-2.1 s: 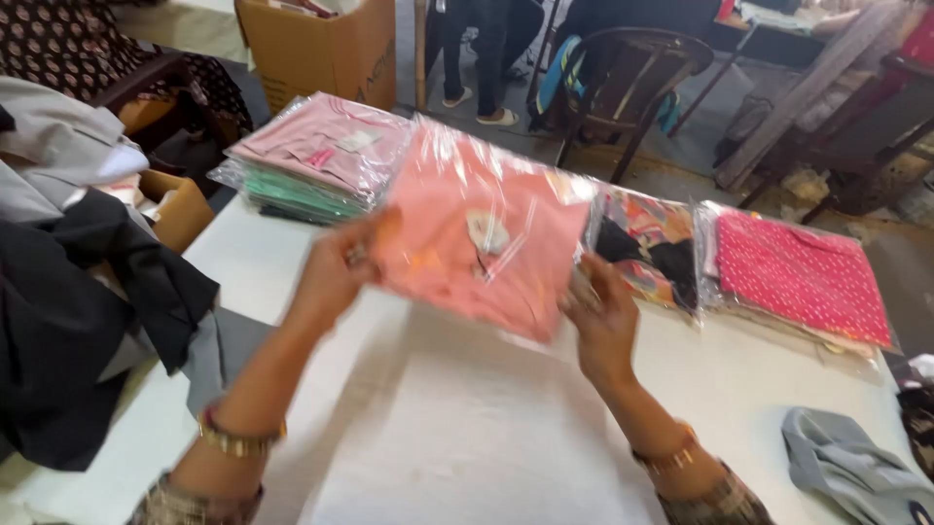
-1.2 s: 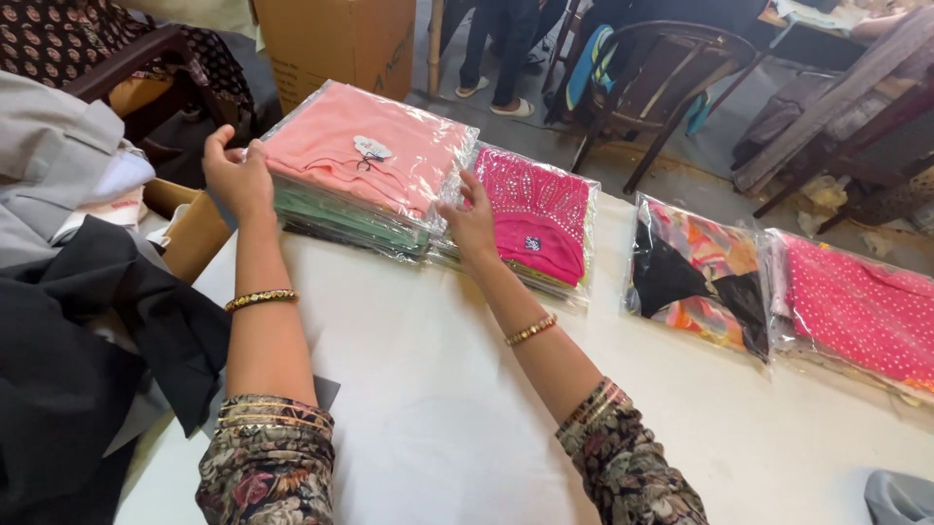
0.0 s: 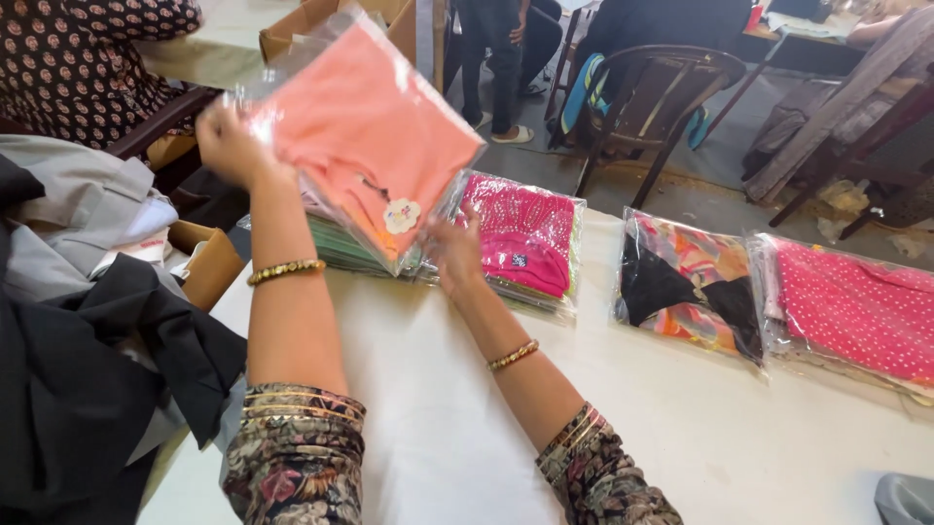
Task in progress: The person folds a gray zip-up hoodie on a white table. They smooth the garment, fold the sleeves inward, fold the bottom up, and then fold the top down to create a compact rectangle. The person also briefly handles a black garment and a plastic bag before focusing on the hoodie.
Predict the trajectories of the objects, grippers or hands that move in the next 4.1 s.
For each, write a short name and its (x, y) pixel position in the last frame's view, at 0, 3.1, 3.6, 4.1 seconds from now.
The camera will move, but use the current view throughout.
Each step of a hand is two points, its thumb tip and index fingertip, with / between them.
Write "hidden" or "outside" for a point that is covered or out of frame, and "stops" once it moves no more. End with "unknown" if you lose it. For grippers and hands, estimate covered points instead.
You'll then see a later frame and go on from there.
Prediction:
peach garment in clear packaging: (362, 141) (378, 196) stops
right hand: (437, 219)/(472, 201) outside/(665, 488) stops

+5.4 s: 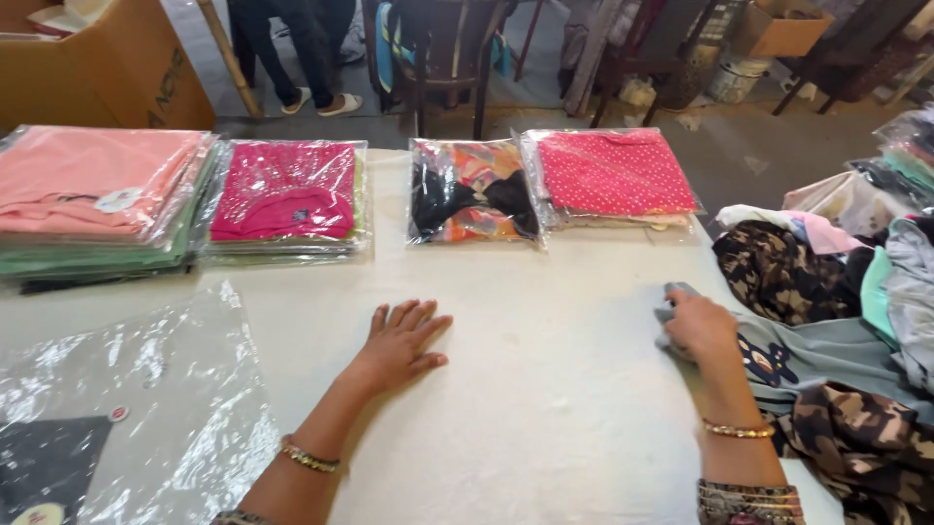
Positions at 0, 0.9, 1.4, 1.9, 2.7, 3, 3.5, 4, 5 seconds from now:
gray zip-up hoodie with bear patch: (795, 357) (433, 326) (445, 323) (455, 320) (459, 290) (461, 291) (433, 278) (469, 303) (460, 304)
left hand: (445, 361)/(446, 318) (363, 322)/(350, 271) (289, 296)/(286, 258) (262, 309)/(276, 280) (306, 281)/(299, 249) (278, 271)/(265, 242) (107, 273)/outside (271, 227)/(209, 165) (256, 397)/(284, 371)
right hand: (668, 326)/(665, 299) (461, 318)/(452, 263) (592, 266)/(588, 250) (625, 244)/(615, 226) (563, 283)/(560, 257) (609, 237)/(613, 233) (849, 215)/(846, 225) (678, 187)/(694, 176) (648, 374)/(643, 373)

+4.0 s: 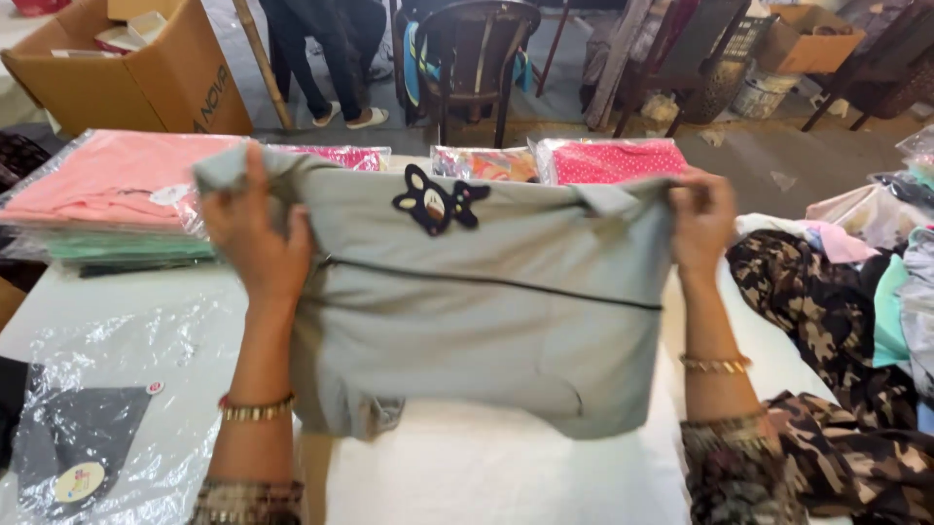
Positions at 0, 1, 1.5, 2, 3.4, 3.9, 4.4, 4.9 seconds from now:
gray zip-up hoodie with bear patch: (474, 292) (467, 294) (463, 367) (478, 363) (473, 377) (484, 352) (476, 357) (470, 353)
left hand: (297, 216)/(247, 157) (276, 371)/(302, 348) (309, 423)/(341, 377) (402, 299)/(387, 267) (447, 285)/(447, 271) (401, 166)/(406, 144) (362, 287)/(359, 273) (386, 292)/(392, 273)
right hand: (677, 192)/(692, 182) (644, 369)/(639, 367) (620, 374)/(604, 346) (550, 311)/(549, 277) (478, 328)/(455, 313) (460, 336)/(445, 314) (458, 342)/(441, 309) (463, 320)/(457, 290)

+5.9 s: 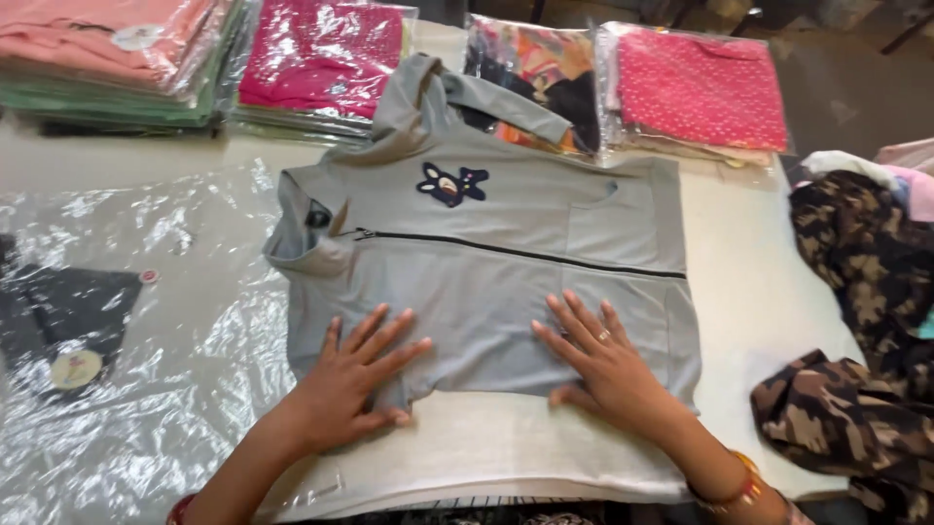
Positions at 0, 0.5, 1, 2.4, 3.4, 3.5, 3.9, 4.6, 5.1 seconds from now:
gray zip-up hoodie with bear patch: (482, 262) (487, 263) (483, 258) (499, 267) (509, 262) (510, 261) (509, 254) (498, 4) (473, 204)
left hand: (405, 420)/(418, 353) (356, 442)/(372, 356) (332, 260)/(319, 233) (440, 223)/(434, 181) (338, 92)/(344, 105) (346, 99)/(345, 107) (348, 111)/(349, 113) outside (309, 296)/(307, 265)
right hand: (550, 406)/(538, 330) (691, 405)/(700, 358) (622, 340)/(624, 286) (591, 241)/(603, 199) (672, 153)/(668, 152) (669, 153)/(668, 154) (672, 138)/(670, 139) (812, 22)/(822, 23) (651, 302)/(648, 287)

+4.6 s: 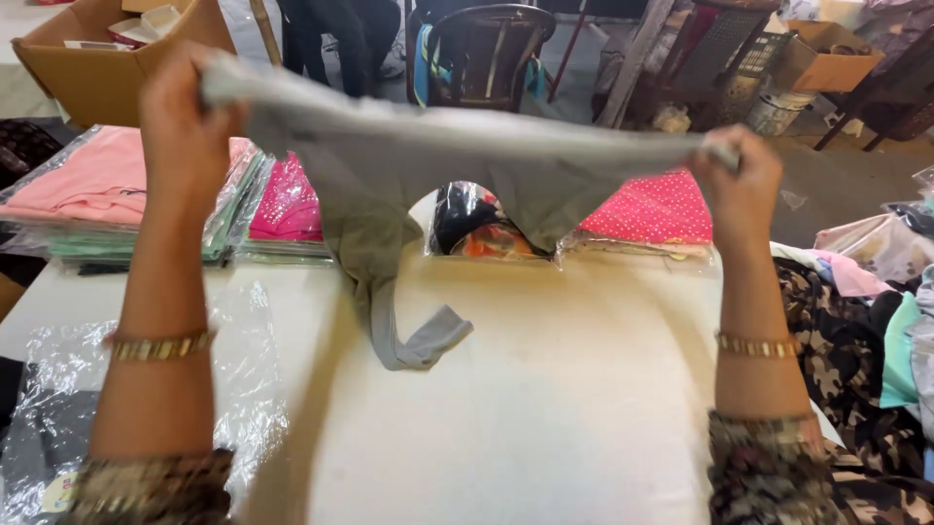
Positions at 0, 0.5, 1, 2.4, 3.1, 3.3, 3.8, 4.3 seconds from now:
gray zip-up hoodie with bear patch: (445, 160) (448, 311) (440, 333) (442, 330) (438, 325) (436, 324) (436, 322) (438, 342)
left hand: (240, 102)/(232, 88) (294, 410)/(294, 380) (281, 465)/(266, 453) (335, 331)/(310, 308) (310, 387)/(288, 334) (301, 385)/(298, 341) (289, 403)/(266, 342) (278, 440)/(286, 385)
right hand: (696, 153)/(702, 154) (627, 392)/(622, 377) (635, 429)/(635, 411) (603, 445)/(591, 402) (626, 397)/(608, 337) (617, 365)/(612, 318) (626, 356)/(614, 328) (630, 381)/(626, 361)

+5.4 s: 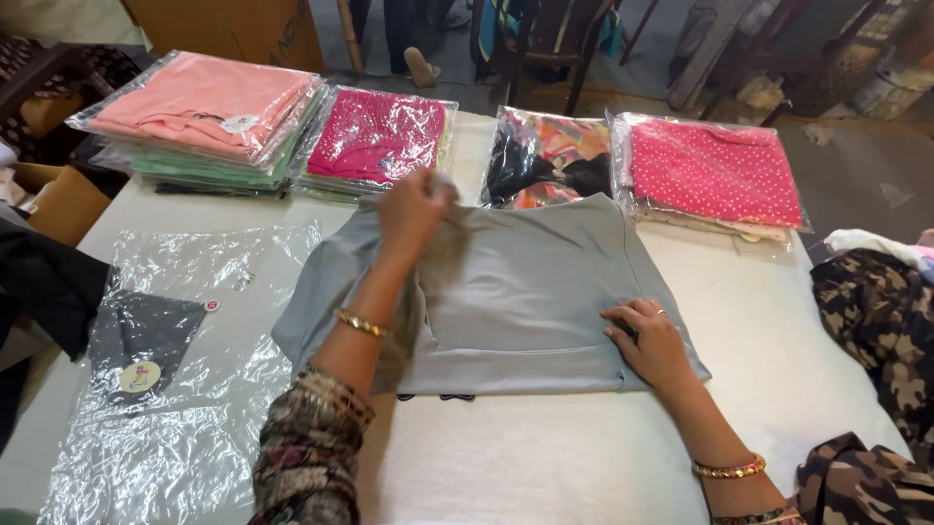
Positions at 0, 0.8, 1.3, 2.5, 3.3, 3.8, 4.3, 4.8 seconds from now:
gray zip-up hoodie with bear patch: (496, 299) (483, 297) (477, 294) (476, 298) (472, 297) (469, 299) (474, 296) (481, 302)
left hand: (449, 198)/(440, 194) (385, 340)/(370, 299) (368, 335)/(354, 324) (317, 360)/(324, 354) (316, 375)/(320, 361) (311, 380)/(317, 360) (324, 396)/(333, 354) (317, 387)/(334, 380)
right hand: (608, 328)/(607, 314) (551, 272)/(539, 263) (654, 270)/(657, 247) (678, 348)/(677, 344) (649, 355)/(645, 349) (672, 376)/(669, 365) (679, 378)/(674, 368) (686, 402)/(684, 387)

